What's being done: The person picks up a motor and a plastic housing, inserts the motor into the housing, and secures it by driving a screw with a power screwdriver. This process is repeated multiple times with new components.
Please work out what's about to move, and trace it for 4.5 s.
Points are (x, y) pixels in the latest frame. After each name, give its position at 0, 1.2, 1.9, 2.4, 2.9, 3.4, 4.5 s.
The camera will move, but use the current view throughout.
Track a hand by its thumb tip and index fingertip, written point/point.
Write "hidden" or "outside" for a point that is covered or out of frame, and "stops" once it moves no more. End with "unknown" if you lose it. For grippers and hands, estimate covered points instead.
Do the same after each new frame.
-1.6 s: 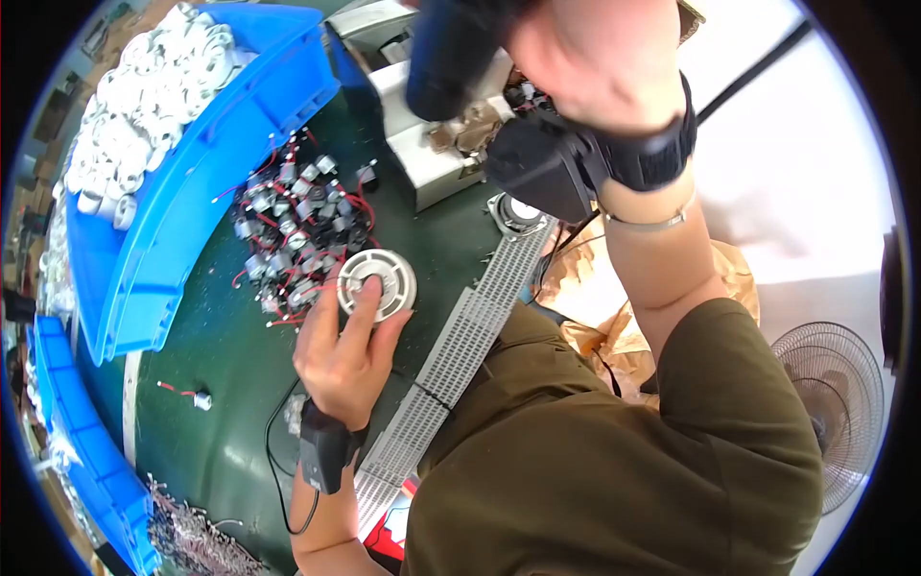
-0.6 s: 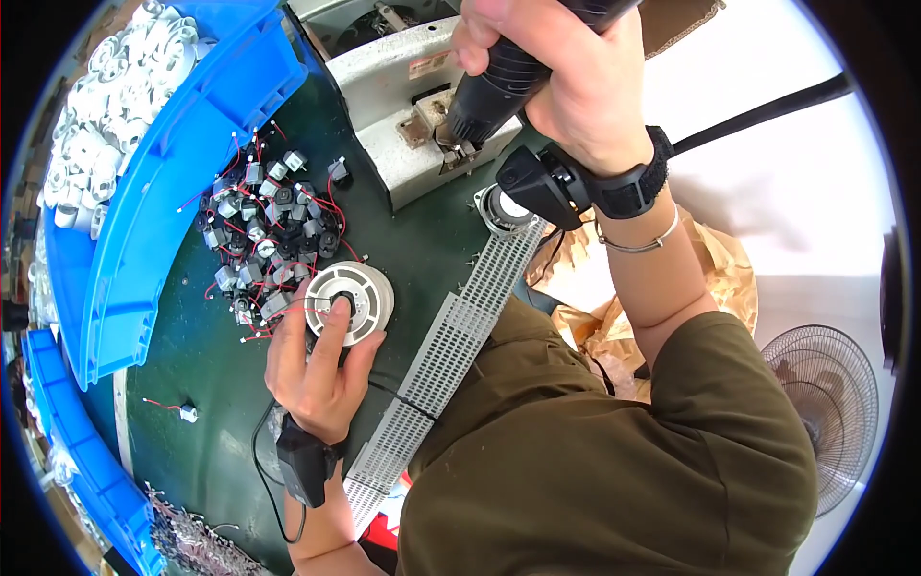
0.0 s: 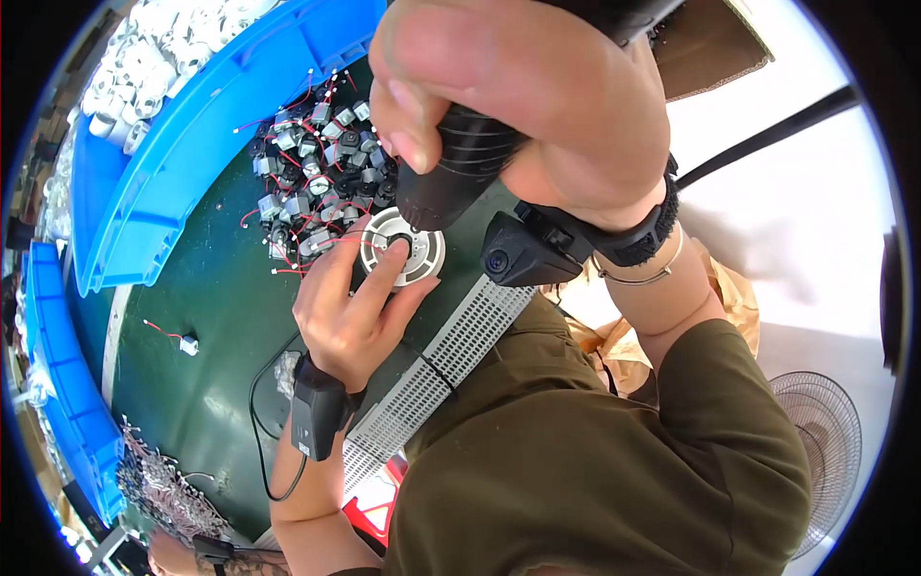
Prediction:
black power screwdriver: (511, 94) (495, 47) outside hidden hidden hidden hidden
white round housing with motor: (400, 245) (400, 243) (139, 394) (150, 387) stops
white round plastic housing: hidden hidden hidden hidden hidden (115, 136) (394, 248)
small motor with red wires: hidden hidden hidden (278, 250) (344, 217) (391, 183) (401, 254)
left hand: (419, 281)/(398, 243) (421, 276)/(397, 242) (140, 370)/(122, 381) (300, 267)/(237, 230) (112, 96)/(118, 75) (110, 137)/(119, 117) (430, 270)/(375, 187)
right hand: (398, 9)/outside (358, 158)/(309, 40) (384, 19)/outside (300, 287)/(267, 234) (363, 228)/(334, 201) (407, 194)/(391, 170) (420, 259)/(414, 243)

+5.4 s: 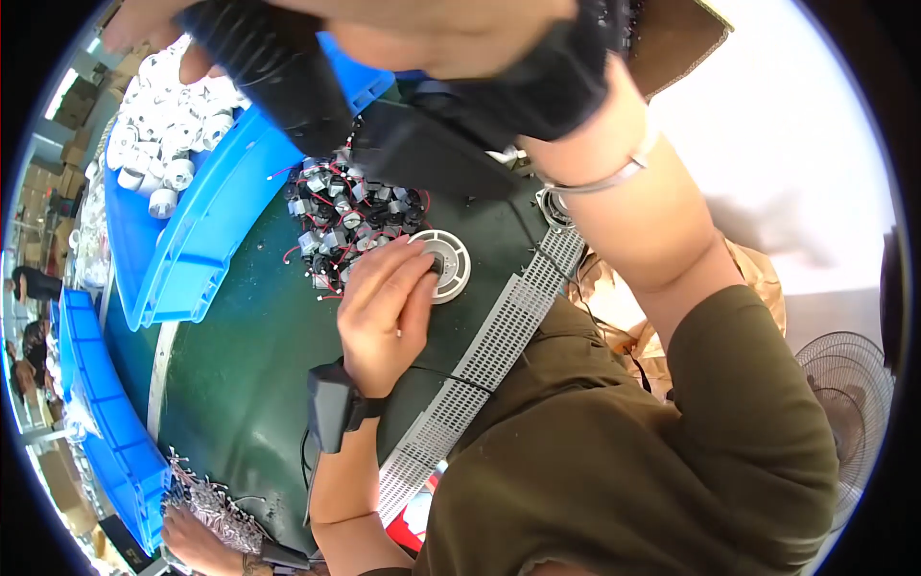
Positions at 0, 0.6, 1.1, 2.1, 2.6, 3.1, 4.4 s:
black power screwdriver: (266, 60) (559, 75) (545, 82) (516, 99) (541, 84) (537, 68) (232, 29)
white round plastic housing: (437, 265) (461, 245) (459, 240) (426, 268) (424, 268) (423, 267) (194, 400)
small motor with red wires: (435, 265) hidden hidden (424, 266) (424, 265) (423, 265) (194, 399)
left hand: (433, 281)/(425, 259) (412, 287)/(423, 262) (410, 294)/(417, 269) (441, 300)/(428, 270) unknown

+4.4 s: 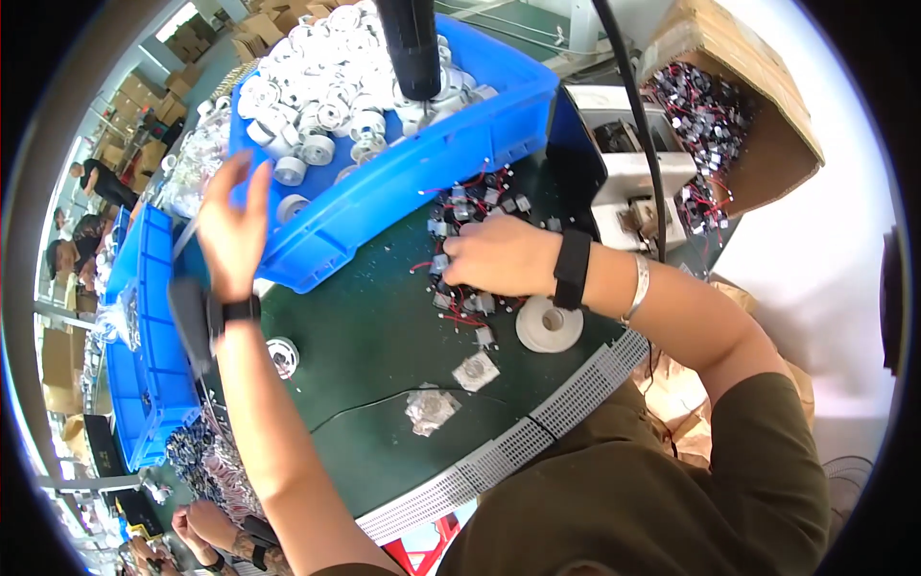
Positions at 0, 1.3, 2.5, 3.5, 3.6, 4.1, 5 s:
black power screwdriver: (410, 36) (410, 36) (410, 36) (657, 178) (657, 179) (657, 185) (670, 192)
white round plastic housing: hidden (527, 326) (544, 317) (523, 320) stops
small motor with red wires: hidden (581, 264) (544, 316) (523, 318) stops
left hand: (262, 170)/(248, 156) (547, 347)/(540, 287) (557, 346)/(534, 300) (526, 344)/(533, 312) stops
right hand: (473, 275)/(464, 275) (594, 288)/(584, 246) (557, 293)/(556, 259) (705, 155)/(711, 145) (697, 160)/(703, 147) (692, 163)/(697, 156) (705, 170)/(713, 127)

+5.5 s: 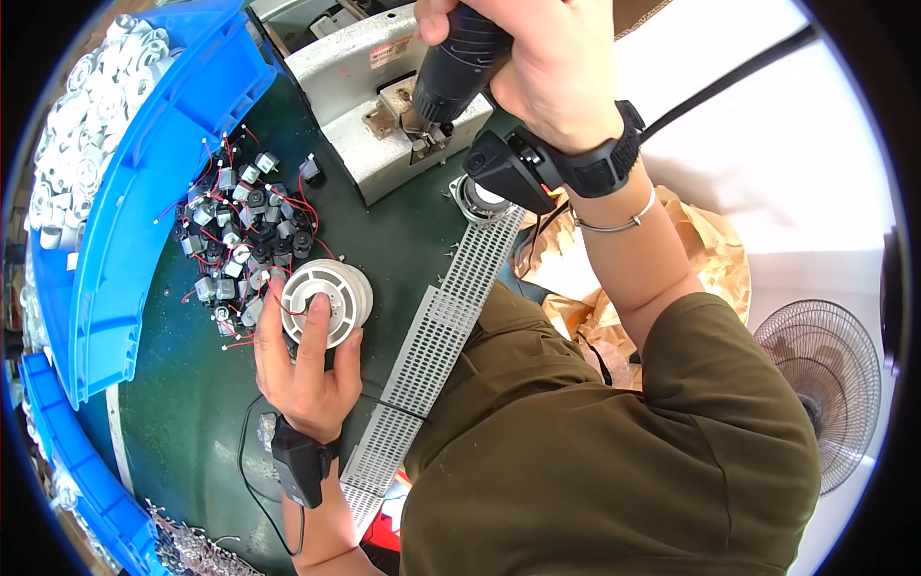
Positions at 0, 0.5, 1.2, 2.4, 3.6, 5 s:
black power screwdriver: (468, 55) (486, 91) (386, 136) (343, 30) (71, 116) (71, 116)
white round plastic housing: (322, 304) (316, 308) (322, 304) (323, 305) (152, 443) (152, 443)
small motor with red wires: (319, 301) (313, 308) (313, 309) (300, 328) (133, 467) hidden
left hand: (345, 326)/(321, 289) (348, 322)/(319, 297) (360, 318)/(330, 299) (368, 315)/(335, 299) (193, 274)/(191, 257) (95, 270)/(81, 253)
right hand: outside outside (182, 252)/(160, 129) (218, 299)/(148, 171) (211, 312)/(186, 284) (340, 284)/(299, 250)

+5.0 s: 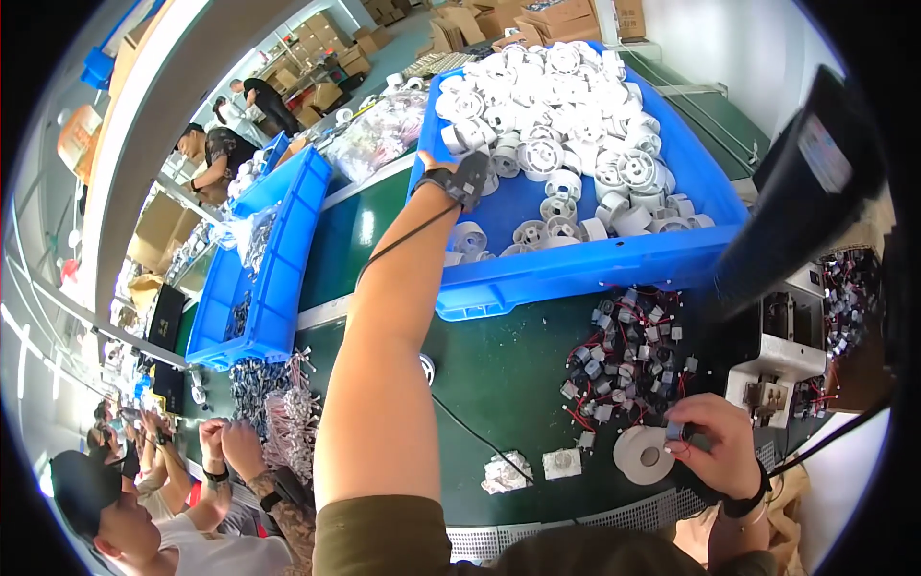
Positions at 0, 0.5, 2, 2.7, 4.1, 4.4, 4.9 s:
small motor with red wires: (679, 432) (706, 435) (678, 443) (670, 511) (785, 571) (794, 545) (759, 543)
white round plastic housing: hidden (572, 358) (648, 448) (626, 436) hidden hidden hidden
left hand: (469, 207)/(464, 179) (576, 394)/(592, 300) (641, 474)/(656, 423) (616, 464)/(630, 413) outside (434, 213)/(430, 190) (561, 160)/(563, 123)
right hand: (667, 453)/(674, 420) (698, 450)/(708, 415) (679, 459)/(688, 433) (677, 517)/(690, 486) unknown

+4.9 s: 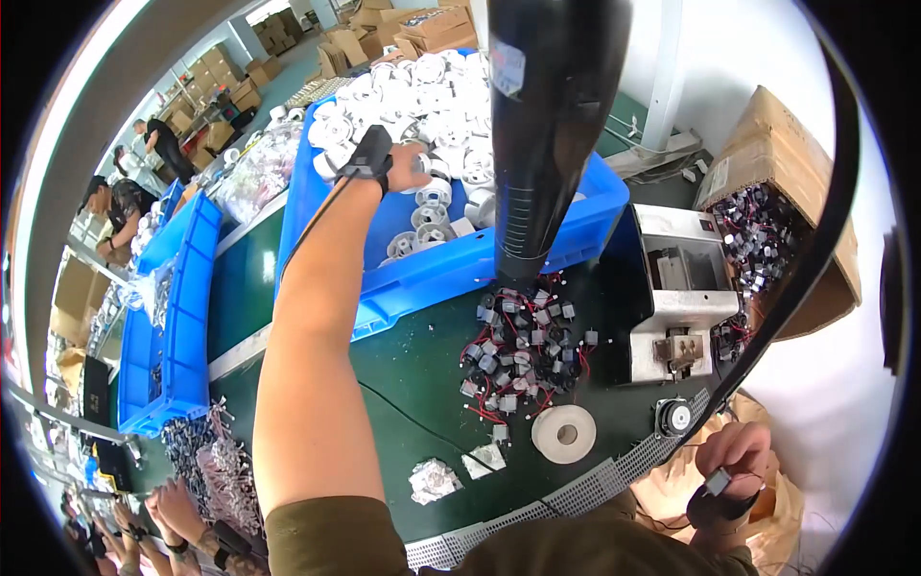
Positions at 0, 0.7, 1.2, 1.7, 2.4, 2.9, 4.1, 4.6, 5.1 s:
black power screwdriver: (547, 115) (547, 115) (547, 115) (547, 115) (460, 141) (706, 289) (750, 329) (688, 318) (692, 316)
small motor with red wires: (718, 481) (612, 461) (566, 420) (566, 427) (561, 423) (539, 421) (552, 423) (561, 422) (561, 422)
left hand: (418, 174)/(418, 138) (537, 450)/(558, 406) (564, 443)/(564, 393) (566, 453)/(559, 399) (561, 446)/(567, 410) (539, 447)/(544, 422) (551, 450)/(552, 425) (559, 447)/(559, 426) (560, 447)/(559, 426)
right hand: (723, 493)/(731, 458) (620, 480)/(624, 436) (574, 422)/(571, 401) (566, 438)/(576, 423) (473, 192)/(486, 152) (752, 314)/(769, 278) (707, 380)/(719, 322) (627, 371)/(639, 290) (636, 392)/(643, 290)

